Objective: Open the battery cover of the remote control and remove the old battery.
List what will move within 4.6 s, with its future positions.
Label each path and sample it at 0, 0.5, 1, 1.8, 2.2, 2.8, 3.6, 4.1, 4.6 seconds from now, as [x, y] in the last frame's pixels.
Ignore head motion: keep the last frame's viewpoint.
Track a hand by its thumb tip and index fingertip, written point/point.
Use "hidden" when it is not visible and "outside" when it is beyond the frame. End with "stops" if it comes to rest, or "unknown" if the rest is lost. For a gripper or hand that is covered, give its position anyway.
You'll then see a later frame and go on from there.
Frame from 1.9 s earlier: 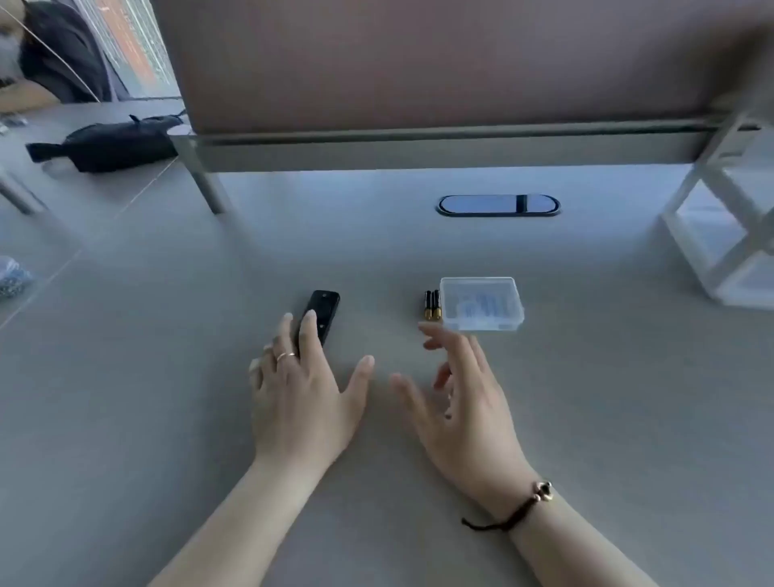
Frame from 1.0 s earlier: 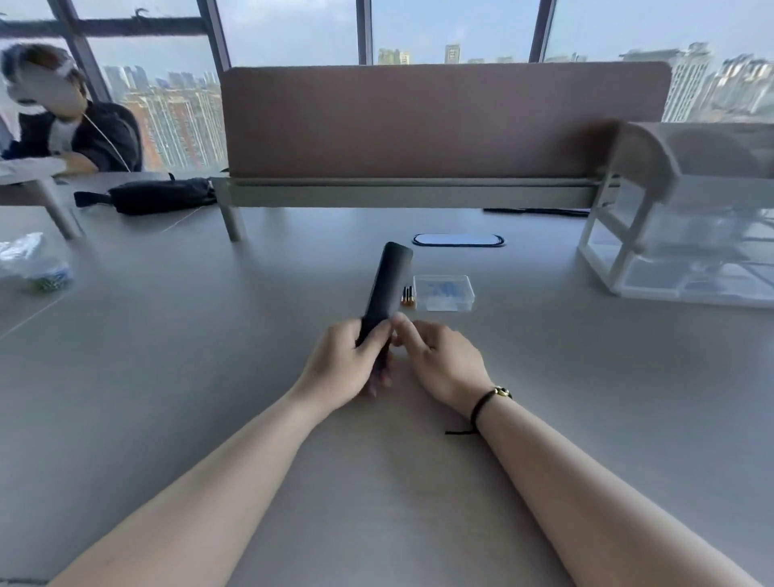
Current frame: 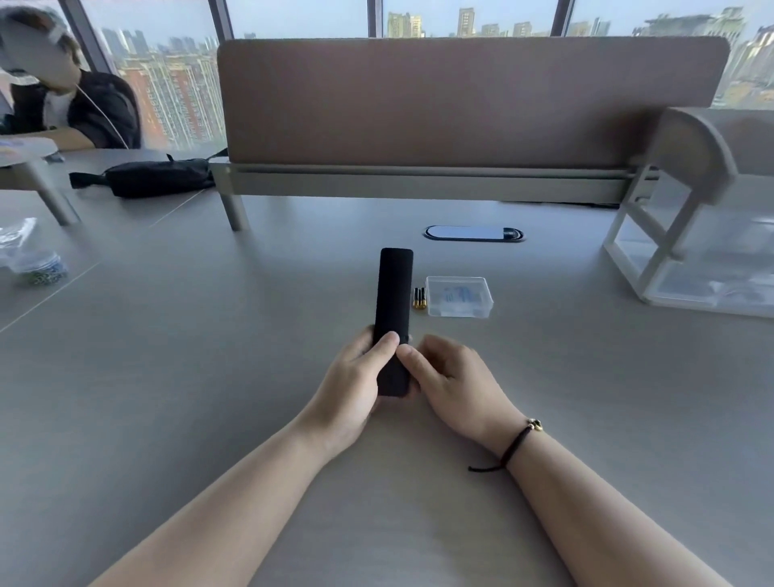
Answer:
black remote control: [393, 321] [384, 301] [320, 296] [391, 323] [386, 324] [394, 320] stops
black battery cover: [393, 375] [402, 350] [398, 369] hidden hidden hidden hidden hidden hidden
blue and silver battery: hidden hidden [356, 328] [406, 368] [397, 365] hidden hidden hidden hidden
blue and silver battery: hidden hidden [348, 333] [395, 371] [388, 368] hidden hidden hidden hidden
left hand: [395, 333]/[412, 344] [395, 326]/[410, 309] [338, 312]/[349, 306] [414, 350]/[415, 334] [394, 348]/[411, 342] [400, 366]/[416, 341] [400, 351]/[411, 351] [396, 339]/[406, 360] [396, 339]/[394, 361]
right hand: [401, 345]/[419, 377] [407, 355]/[416, 335] [405, 365]/[413, 355] [438, 351]/[423, 339] [411, 356]/[414, 342] [403, 378]/[400, 350] [405, 376]/[395, 360] [387, 385]/[408, 386] [389, 381]/[400, 390]

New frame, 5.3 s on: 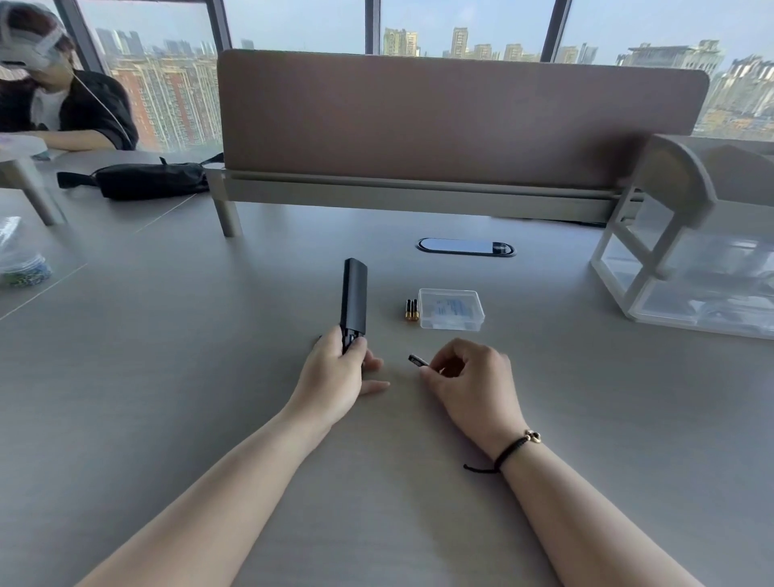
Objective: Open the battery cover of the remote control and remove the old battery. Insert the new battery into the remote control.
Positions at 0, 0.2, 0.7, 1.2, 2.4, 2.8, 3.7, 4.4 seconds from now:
black remote control: [353, 315] [346, 312] [366, 324] [390, 330] [396, 334] [397, 332] [400, 332] [357, 321]
blue and silver battery: hidden hidden [359, 361] [379, 369] hidden hidden hidden [440, 364]
left hand: [358, 338]/[364, 350] [352, 335]/[360, 348] [360, 327]/[379, 342] [371, 320]/[415, 353] [386, 330]/[418, 374] [386, 330]/[408, 367] [396, 340]/[399, 373] [363, 341]/[375, 329]
right hand: [424, 369]/[432, 374] [414, 371]/[431, 377] [407, 368]/[422, 367] [388, 380]/[386, 364] [386, 390]/[387, 362] [382, 386]/[386, 359] [392, 367]/[408, 375] [444, 350]/[444, 351]

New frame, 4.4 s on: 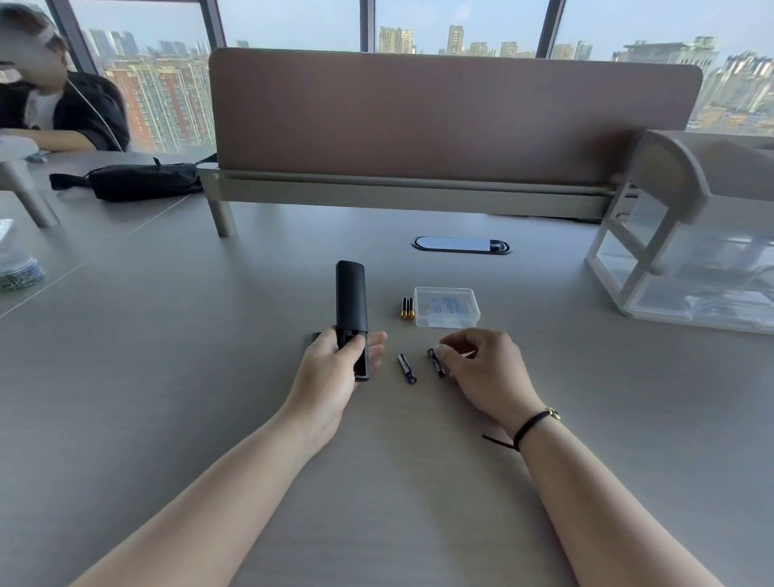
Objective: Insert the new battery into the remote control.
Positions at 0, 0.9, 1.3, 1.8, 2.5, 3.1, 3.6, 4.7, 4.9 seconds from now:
black remote control: [352, 320] [350, 325] [324, 313] [309, 300] [333, 300] [343, 303] [377, 328] [373, 327] [380, 330]
blue and silver battery: [406, 368] [380, 368] [353, 358] hidden hidden hidden hidden [345, 349] [345, 349]
blue and silver battery: [435, 362] [388, 368] [360, 358] hidden hidden hidden hidden [353, 348] [353, 348]
black and gold battery: [404, 307] [404, 307] [404, 307] [404, 307] [402, 306] [409, 340] [437, 367] [403, 360] [415, 359]
black and gold battery: [410, 307] [410, 307] [410, 307] [410, 307] [407, 309] [417, 341] [462, 371] [418, 360] [439, 347]
left hand: [358, 340]/[370, 328] [358, 341]/[374, 332] [333, 332]/[347, 319] [319, 317]/[331, 306] [342, 318]/[355, 311] [352, 321]/[367, 310] [384, 351]/[397, 340] [400, 355]/[403, 359] [406, 356]/[412, 357]
right hand: [439, 348]/[439, 348] [378, 384]/[379, 362] [348, 374]/[350, 363] [376, 340]/[373, 315] [378, 323]/[395, 326] [416, 350]/[409, 355] [445, 376]/[443, 368] [415, 370]/[405, 350] [427, 357]/[424, 340]

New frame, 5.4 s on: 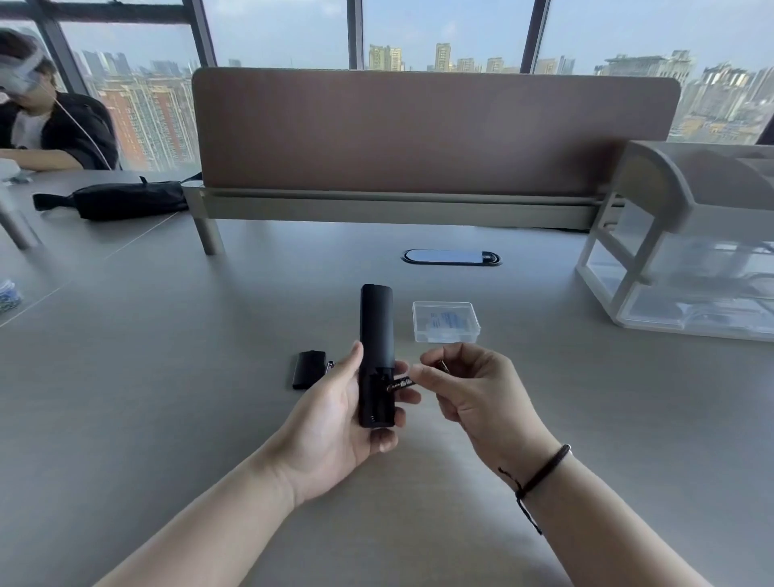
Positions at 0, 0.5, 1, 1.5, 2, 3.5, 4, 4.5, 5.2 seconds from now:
black remote control: [376, 355] [393, 364] [381, 357] [381, 363] [384, 374] [370, 358] [374, 359] [374, 359] [367, 353]
black and gold battery: [400, 384] [385, 417] [372, 400] [364, 404] [364, 412] [370, 398] [373, 398] [373, 398] [369, 391]
black and gold battery: [443, 368] [424, 391] [423, 397] hidden hidden [390, 397] [383, 403] [386, 405] [418, 373]
left hand: [367, 340]/[417, 370] [391, 362]/[431, 394] [390, 358]/[420, 385] [383, 375]/[411, 389] [382, 383]/[394, 378] [377, 364]/[400, 358] [373, 357]/[404, 357] [377, 352]/[406, 355] [370, 352]/[399, 357]
right hand: [410, 372]/[423, 367] [384, 399]/[406, 394] [382, 405]/[372, 370] [419, 357]/[420, 357] [421, 356]/[420, 358] [390, 413]/[396, 402] [383, 420]/[382, 394] [377, 437]/[373, 388] [403, 385]/[424, 365]

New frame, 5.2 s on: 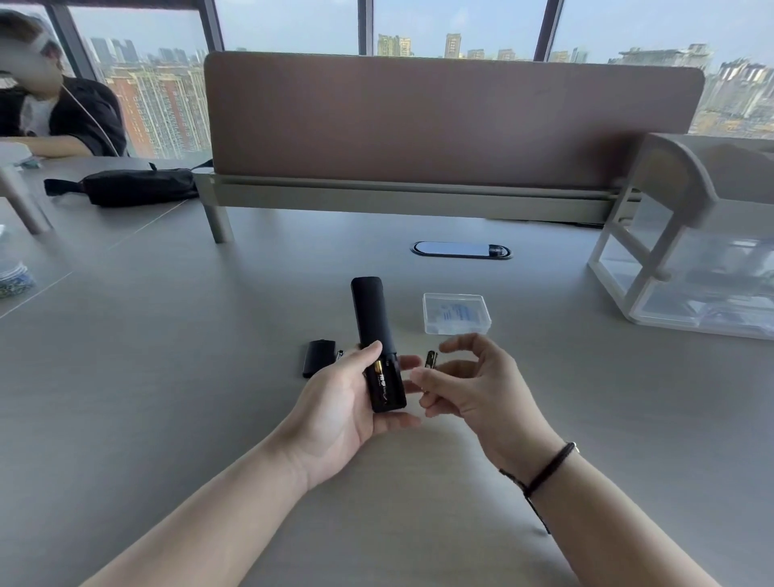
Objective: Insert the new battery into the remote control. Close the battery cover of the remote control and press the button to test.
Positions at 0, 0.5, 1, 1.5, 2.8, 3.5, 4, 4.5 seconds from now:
black remote control: [379, 343] [385, 347] [383, 351] [396, 349] [300, 322] [292, 322] [244, 298] [328, 334]
black battery cover: [318, 357] [318, 357] [318, 357] [318, 357] [318, 357] [293, 347] [302, 325] [397, 355]
black and gold battery: [431, 363] [400, 390] [396, 397] [396, 398] hidden hidden hidden hidden
left hand: [383, 341]/[410, 347] [406, 381]/[417, 360] [396, 377]/[413, 360] [405, 379]/[425, 376] [314, 331]/[284, 343] [299, 343]/[270, 337] [315, 318]/[275, 328] [401, 357]/[354, 366]
right hand: [414, 375]/[435, 356] [390, 409]/[408, 406] [389, 416]/[397, 397] [386, 415]/[422, 381] [401, 378]/[429, 382] [402, 379]/[432, 388] [400, 380]/[417, 388] [392, 384]/[396, 373]

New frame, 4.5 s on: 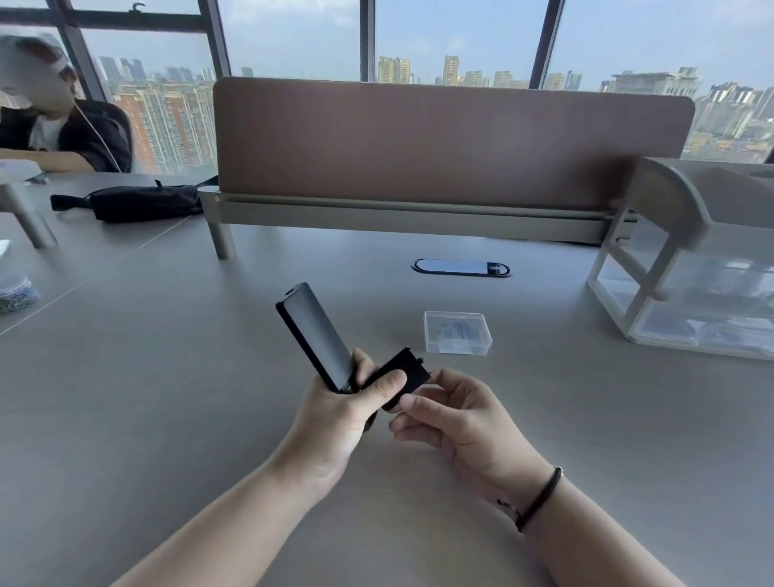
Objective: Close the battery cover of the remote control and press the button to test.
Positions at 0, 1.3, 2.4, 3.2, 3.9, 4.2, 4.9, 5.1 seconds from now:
black remote control: [331, 355] [371, 352] [382, 355] [421, 386] [417, 377] [426, 372] [412, 405] [414, 399]
black battery cover: [400, 376] [397, 400] [392, 404] [411, 440] [397, 431] hidden hidden hidden
left hand: [403, 378]/[357, 387] [413, 394]/[408, 359] [399, 379]/[416, 380] [430, 418]/[445, 422] [418, 383]/[427, 413] [422, 403]/[443, 404] [419, 397]/[440, 406] [429, 417]/[443, 398]
right hand: [395, 405]/[398, 393] [400, 409]/[420, 391] [389, 423]/[425, 392] [430, 362]/[414, 400] [427, 365]/[410, 385] [440, 357]/[414, 374] [418, 392]/[404, 404] [425, 386]/[408, 392]

